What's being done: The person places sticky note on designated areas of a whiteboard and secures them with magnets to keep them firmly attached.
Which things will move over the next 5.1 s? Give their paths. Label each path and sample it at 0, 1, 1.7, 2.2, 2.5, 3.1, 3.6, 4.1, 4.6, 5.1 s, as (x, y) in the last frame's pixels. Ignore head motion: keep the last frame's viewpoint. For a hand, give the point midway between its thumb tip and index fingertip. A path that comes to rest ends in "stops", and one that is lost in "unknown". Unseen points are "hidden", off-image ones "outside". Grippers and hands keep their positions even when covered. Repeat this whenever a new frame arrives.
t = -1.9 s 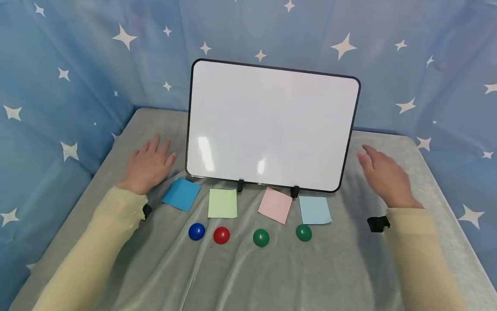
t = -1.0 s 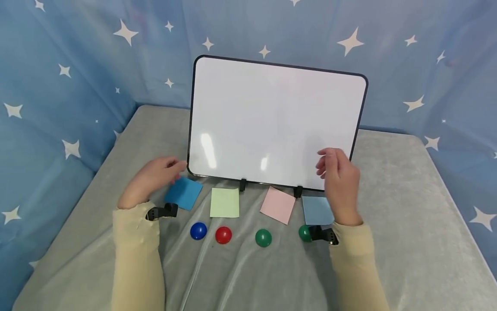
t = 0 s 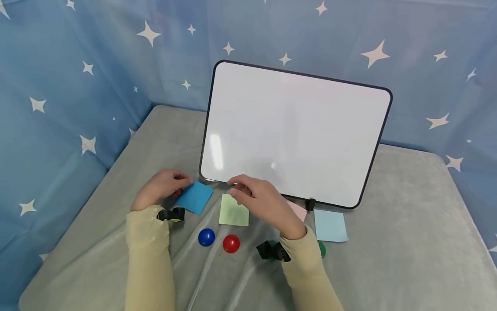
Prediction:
dark blue sticky note: (195, 198) (196, 200) (199, 196) (201, 198) (202, 198) (193, 194) (195, 180) (195, 172) (208, 147) (216, 147)
blue round magnet: (206, 237) (206, 237) (204, 239) (207, 241) (209, 237) (209, 238) (213, 223) (216, 196) (216, 169) (221, 152)
left hand: (195, 182) (195, 187) (197, 184) (200, 187) (201, 186) (189, 184) (191, 176) (188, 166) (199, 154) (209, 156)
right hand: (234, 190) (210, 231) (209, 242) (216, 240) (219, 238) (215, 239) (220, 225) (223, 198) (223, 169) (230, 153)

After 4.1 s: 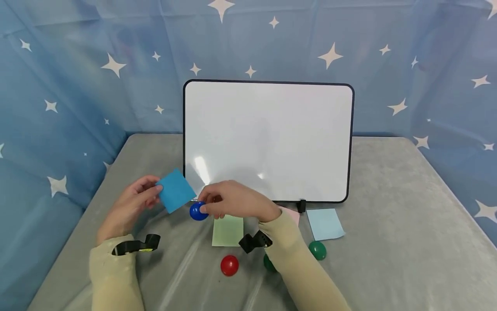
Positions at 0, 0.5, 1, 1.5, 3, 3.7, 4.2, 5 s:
dark blue sticky note: (175, 191) (186, 164) (195, 162) (198, 166) (202, 171) stops
blue round magnet: (199, 211) (196, 183) (197, 164) (203, 157) stops
left hand: (167, 186) (177, 173) (189, 173) (192, 182) (196, 189) stops
right hand: (206, 211) (203, 181) (206, 164) (214, 160) stops

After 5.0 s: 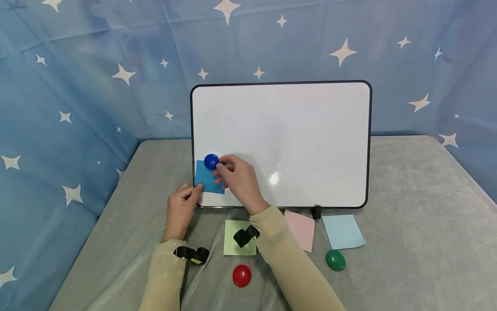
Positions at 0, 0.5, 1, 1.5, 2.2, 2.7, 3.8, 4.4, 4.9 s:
left hand: (205, 195) (206, 195) (205, 195) (206, 195) (206, 195) (207, 195) (198, 196) (207, 195) (222, 208)
right hand: (223, 164) (224, 164) (224, 164) (222, 165) (222, 164) (222, 165) (227, 167) (242, 173) (252, 202)

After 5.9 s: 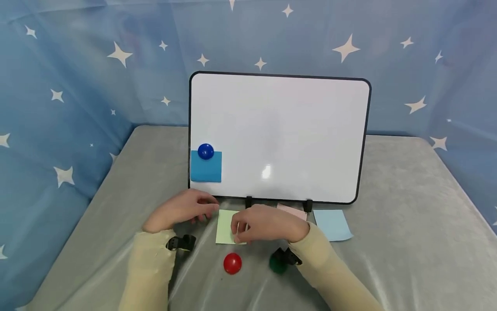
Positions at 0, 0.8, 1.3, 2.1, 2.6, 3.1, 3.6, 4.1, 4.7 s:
light green sticky note: (229, 227) (229, 229) (230, 227) (232, 225) (236, 220) (239, 209) (245, 196) (243, 187) (242, 172)
red round magnet: (232, 263) (232, 263) (232, 267) (235, 268) (237, 259) (240, 248) (245, 239) (245, 227) (242, 214)
left hand: (224, 210) (230, 221) (231, 219) (229, 216) (231, 213) (231, 207) (233, 196) (232, 188) (232, 180)
right hand: (241, 239) (234, 258) (239, 264) (241, 267) (243, 259) (246, 247) (251, 238) (250, 228) (249, 215)

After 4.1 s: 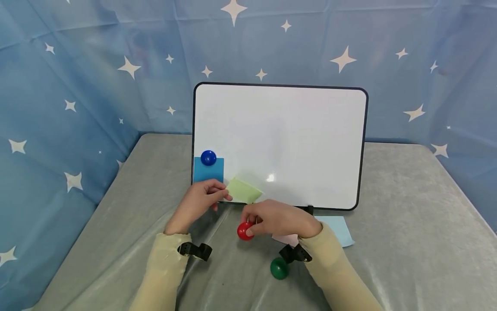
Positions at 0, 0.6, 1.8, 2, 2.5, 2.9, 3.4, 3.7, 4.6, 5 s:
light green sticky note: (244, 191) (243, 176) (239, 172) stops
red round magnet: (245, 231) (242, 218) (250, 169) (247, 163) (248, 157) (249, 155) (240, 160) stops
right hand: (251, 232) (250, 218) (258, 169) (257, 161) (257, 154) (258, 153) (250, 159) (246, 162) stops

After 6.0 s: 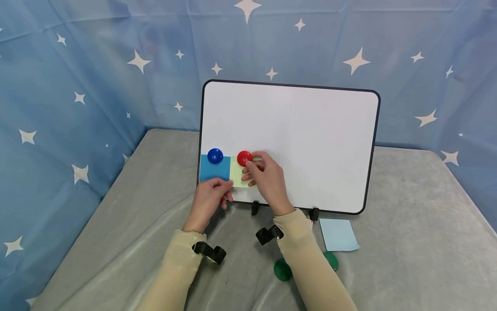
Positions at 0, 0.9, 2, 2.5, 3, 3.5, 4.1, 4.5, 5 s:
left hand: (238, 185) (238, 186) (239, 186) (240, 185) (240, 185) (239, 186) (235, 183) (244, 186) (258, 195)
right hand: (253, 160) (253, 160) (255, 162) (256, 161) (258, 161) (260, 159) (269, 153) (266, 152) (274, 159)

